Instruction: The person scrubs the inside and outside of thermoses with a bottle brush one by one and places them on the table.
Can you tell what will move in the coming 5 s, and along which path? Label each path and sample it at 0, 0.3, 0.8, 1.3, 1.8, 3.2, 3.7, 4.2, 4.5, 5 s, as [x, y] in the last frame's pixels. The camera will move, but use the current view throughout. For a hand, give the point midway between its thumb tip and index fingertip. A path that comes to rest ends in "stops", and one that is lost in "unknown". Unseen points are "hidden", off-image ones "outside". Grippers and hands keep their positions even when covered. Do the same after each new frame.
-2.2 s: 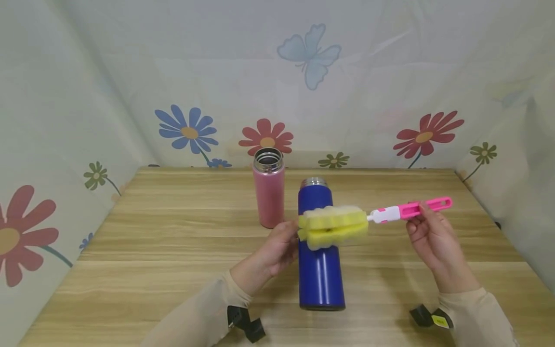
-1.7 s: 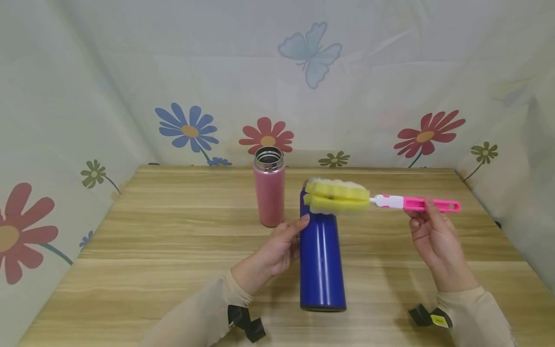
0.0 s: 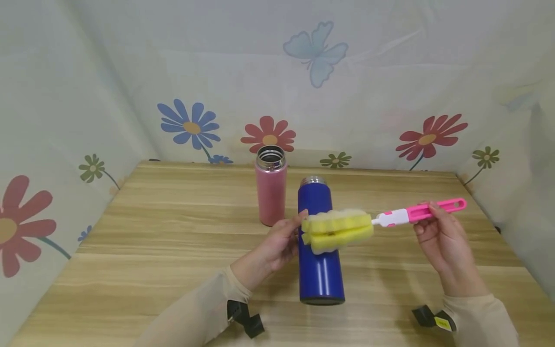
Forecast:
blue thermos: [318, 242] [320, 239] [321, 228] stops
bottle brush with pink handle and yellow sponge: [382, 220] [387, 225] [406, 235] [412, 247] [397, 259] hidden hidden [408, 258] [393, 265] [378, 276]
left hand: [307, 215] [308, 211] [310, 204] [306, 203] stops
right hand: [418, 204] [423, 204] [440, 205] [453, 208] [447, 217] unknown

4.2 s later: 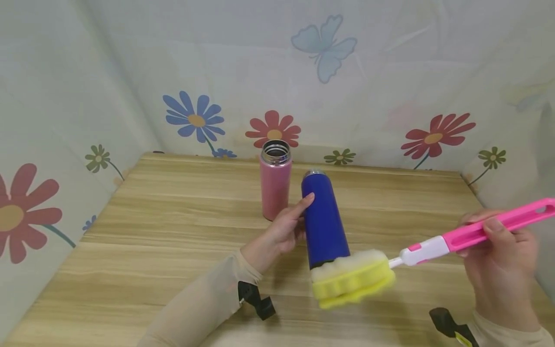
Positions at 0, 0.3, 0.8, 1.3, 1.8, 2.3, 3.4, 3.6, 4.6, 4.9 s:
blue thermos: [323, 223] [323, 222] [322, 222] [321, 222] [323, 222] [323, 220] [335, 202] [336, 196] [343, 184] [341, 185]
bottle brush with pink handle and yellow sponge: [412, 256] [397, 262] [382, 273] [404, 266] [416, 265] [436, 263] [413, 248] [411, 248] stops
left hand: [309, 201] [309, 200] [307, 198] [306, 198] [307, 198] [310, 198] [325, 186] [328, 182] [335, 175] [335, 175]
right hand: [467, 215] [458, 220] [436, 231] [455, 219] [466, 219] [487, 213] [439, 215] [434, 216] [428, 218] [427, 218]

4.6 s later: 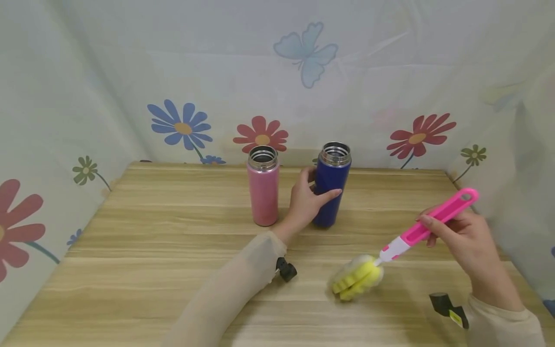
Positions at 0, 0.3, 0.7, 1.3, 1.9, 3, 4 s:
left hand: [323, 178] [323, 178] [324, 182] [317, 191] [290, 200] [254, 185] [257, 188]

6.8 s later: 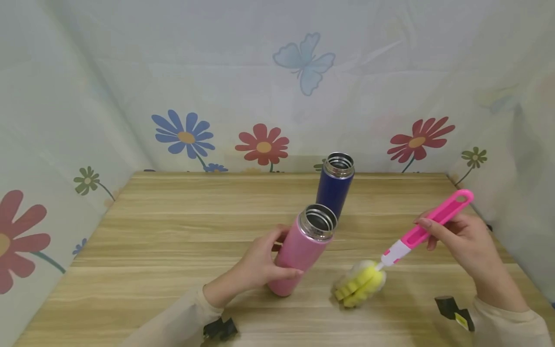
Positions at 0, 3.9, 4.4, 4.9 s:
bottle brush with pink handle and yellow sponge: [395, 254] hidden [350, 188] [341, 197]

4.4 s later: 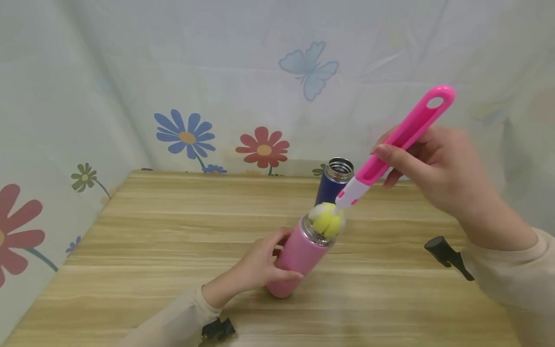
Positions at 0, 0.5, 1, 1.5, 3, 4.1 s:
bottle brush with pink handle and yellow sponge: [355, 190] [346, 198] [324, 223] [324, 223] [339, 201] [322, 222]
right hand: [369, 153] [356, 165] [324, 204] [323, 205] [347, 166] [320, 205]

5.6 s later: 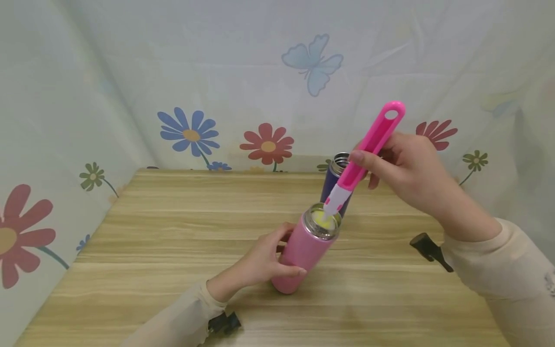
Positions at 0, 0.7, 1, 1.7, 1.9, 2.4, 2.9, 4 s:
bottle brush with pink handle and yellow sponge: [337, 198] [344, 192] [345, 192] [340, 203] [331, 212] [320, 221] [321, 221] [331, 203]
right hand: [346, 162] [356, 152] [357, 153] [349, 171] [338, 184] [320, 203] [322, 202] [339, 169]

